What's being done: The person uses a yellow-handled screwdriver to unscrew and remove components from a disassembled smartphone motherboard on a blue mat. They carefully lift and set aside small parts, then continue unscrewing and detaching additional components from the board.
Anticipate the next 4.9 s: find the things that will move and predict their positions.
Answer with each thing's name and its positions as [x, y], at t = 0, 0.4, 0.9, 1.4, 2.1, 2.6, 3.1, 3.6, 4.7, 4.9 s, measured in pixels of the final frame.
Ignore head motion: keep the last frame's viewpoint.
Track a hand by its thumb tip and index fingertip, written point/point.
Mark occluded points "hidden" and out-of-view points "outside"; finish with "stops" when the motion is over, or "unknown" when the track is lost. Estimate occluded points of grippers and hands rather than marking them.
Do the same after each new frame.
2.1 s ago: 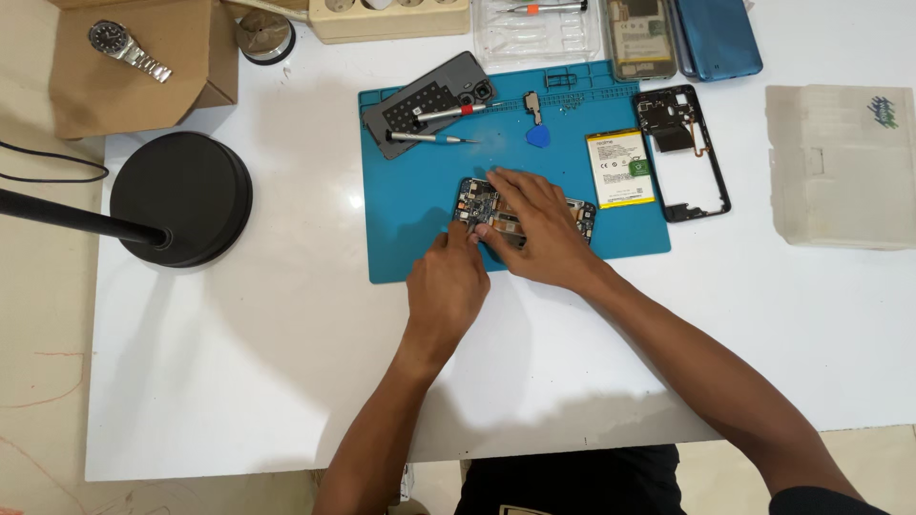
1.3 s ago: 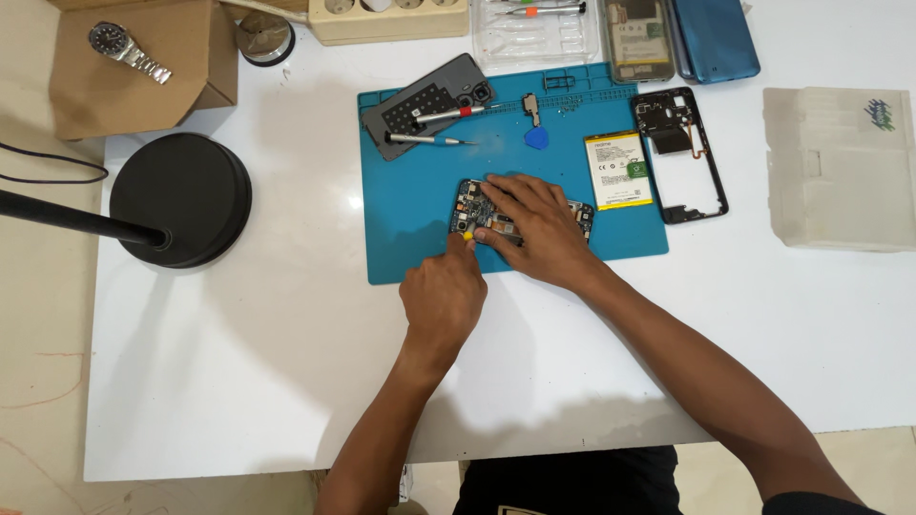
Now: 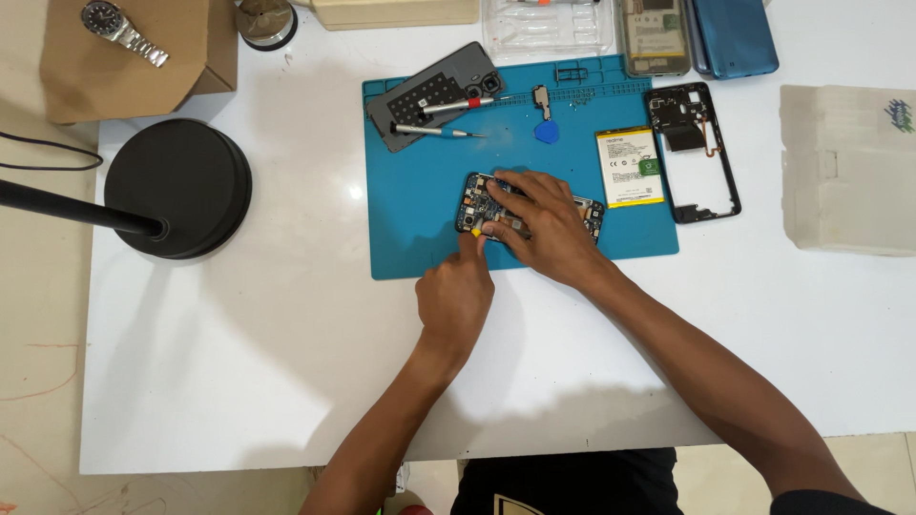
left hand: [485, 241]/[473, 259] [485, 237]/[472, 256] [488, 235]/[476, 257] [484, 233]/[472, 254] [483, 230]/[473, 246] [488, 225]/[473, 247] [486, 230]/[472, 250] [484, 233]/[467, 236] [487, 230]/[471, 248] [489, 230]/[472, 249]

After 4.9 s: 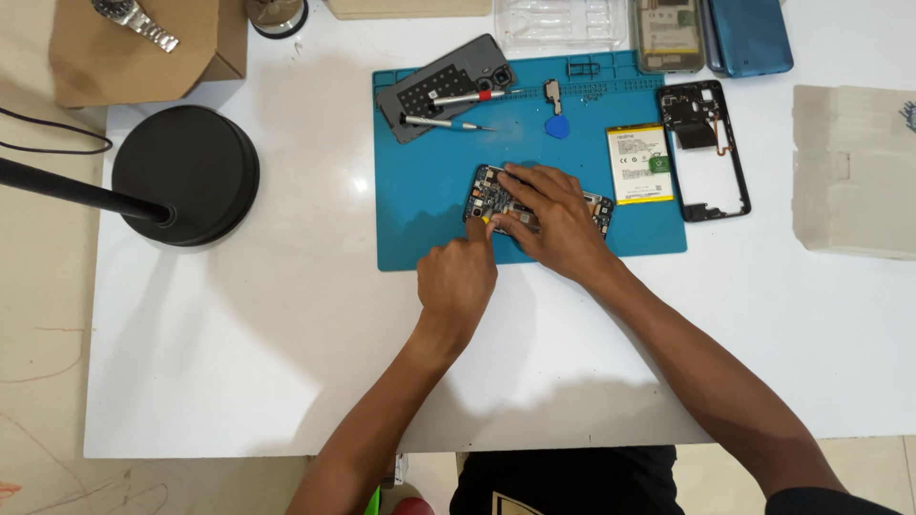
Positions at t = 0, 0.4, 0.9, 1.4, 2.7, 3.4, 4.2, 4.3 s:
yellow-handled screwdriver: [485, 220] [484, 220] [486, 214] [484, 220] [481, 218] [461, 221] [477, 228] hidden
left hand: [494, 225]/[477, 243] [492, 225]/[475, 242] [493, 221]/[476, 239] [491, 226]/[474, 242] [489, 224]/[473, 242] [467, 222]/[453, 233] [485, 229]/[471, 229] [485, 228]/[471, 231]
right hand: [497, 226]/[503, 180] [496, 224]/[502, 177] [498, 221]/[502, 177] [494, 226]/[501, 178] [491, 226]/[497, 176] [509, 254]/[495, 174] [491, 231]/[491, 190] [491, 231]/[492, 190]

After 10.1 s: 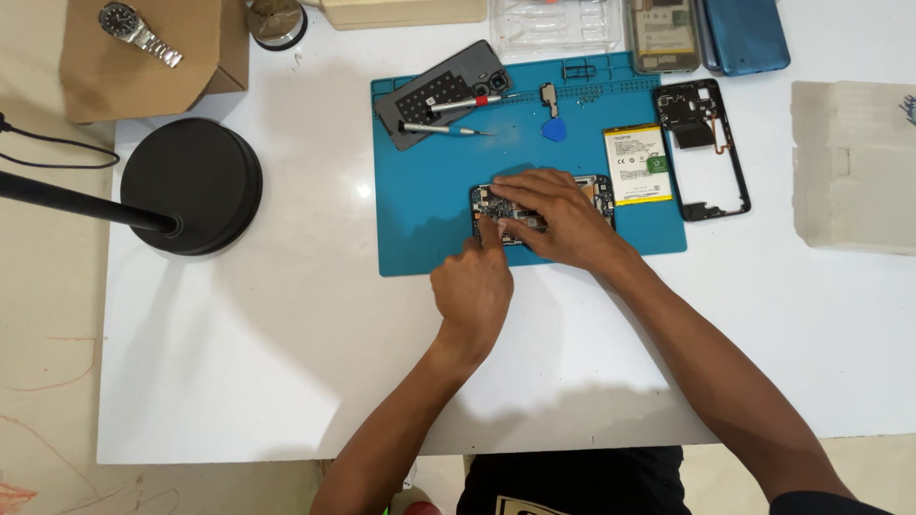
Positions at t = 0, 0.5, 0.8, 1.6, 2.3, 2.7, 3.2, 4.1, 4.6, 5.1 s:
yellow-handled screwdriver: hidden [484, 226] [475, 220] [455, 222] [455, 225] [457, 223] stops
left hand: [494, 230]/[480, 222] [492, 226]/[480, 224] [484, 217]/[475, 215] [463, 223]/[457, 220] [465, 223]/[458, 225] [468, 222]/[461, 225] stops
right hand: [501, 232]/[492, 190] [506, 220]/[500, 191] [514, 203]/[511, 198] [501, 216]/[500, 176] [499, 221]/[494, 190] [500, 220]/[487, 201] [497, 219]/[495, 192] stops

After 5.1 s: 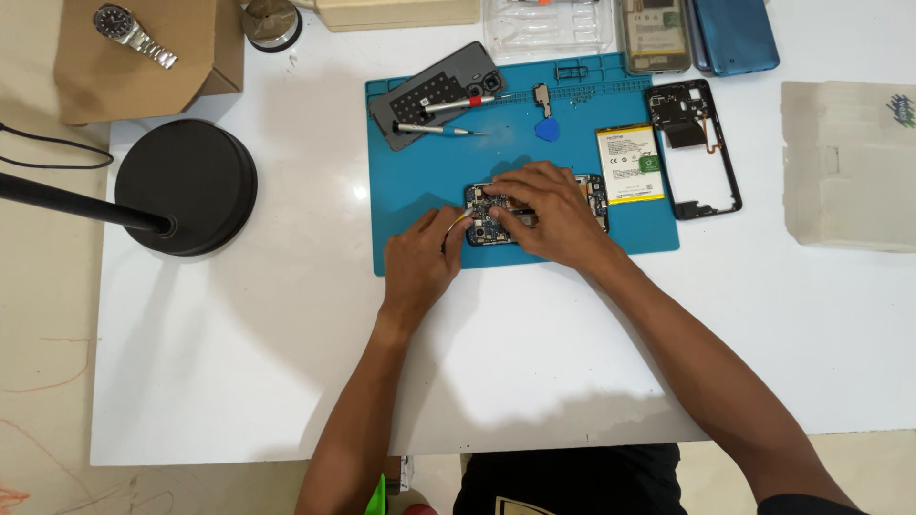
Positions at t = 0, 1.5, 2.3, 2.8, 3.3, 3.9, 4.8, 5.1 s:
yellow-handled screwdriver: [458, 220] [449, 208] [457, 214] [458, 213] [454, 198] [453, 188] stops
small metallic phone component: hidden hidden hidden hidden hidden [505, 192] [511, 177] [512, 170]
left hand: [466, 218]/[459, 223] [459, 207]/[448, 208] [470, 213]/[460, 213] [471, 212]/[460, 213] [474, 205]/[455, 207] [480, 197]/[457, 205] [477, 199]/[456, 209] [465, 190]/[451, 205]
right hand: [493, 218]/[489, 190] [495, 199]/[499, 191] [499, 191]/[503, 192] [501, 188]/[504, 188] [495, 201]/[501, 187] [500, 192]/[504, 188] [513, 177]/[510, 170] [516, 174]/[510, 165]

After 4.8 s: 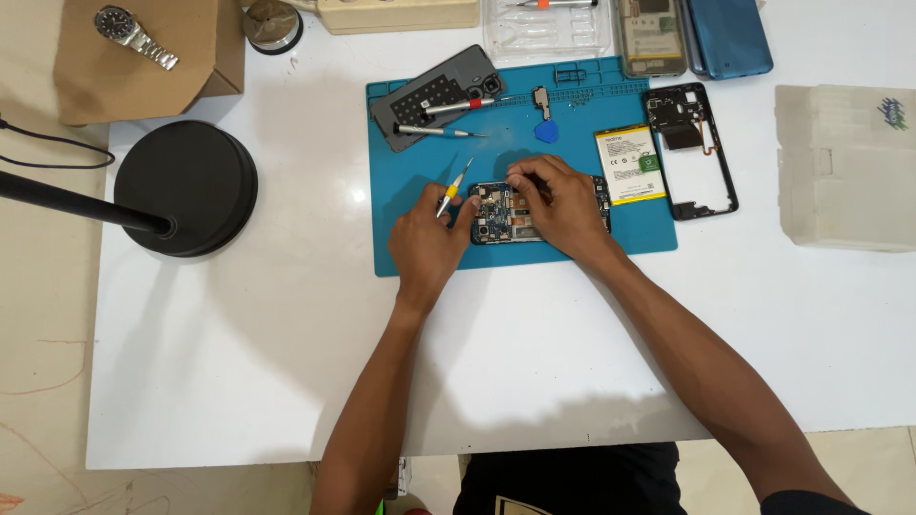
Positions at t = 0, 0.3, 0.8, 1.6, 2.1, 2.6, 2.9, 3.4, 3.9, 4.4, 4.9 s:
yellow-handled screwdriver: [451, 192] [447, 191] [438, 192] [455, 203] [458, 202] [460, 212] [462, 215] [469, 223] hidden hidden hidden
opened smartphone with exposed motherboard: [540, 210] [539, 211] [531, 214] [538, 211] [537, 208] [533, 228] [524, 236] stops
small metallic phone component: [510, 179] [510, 172] [572, 114] [587, 110] stops
left hand: [476, 202]/[454, 211] [464, 192]/[450, 207] [458, 194]/[445, 211] [461, 200]/[453, 195] [465, 205]/[456, 203] [469, 211]/[460, 205] [470, 218]/[459, 211] [477, 226]/[468, 221] [478, 223]/[472, 219] [482, 220]/[478, 217] [487, 220]/[481, 217]
right hand: [511, 180]/[508, 172] [515, 176]/[508, 167] [574, 123]/[567, 108] [516, 249]/[511, 156] [498, 254]/[496, 176] [481, 236]/[505, 170] [477, 229]/[505, 166] [488, 217]/[497, 165] [490, 219]/[494, 173] stops

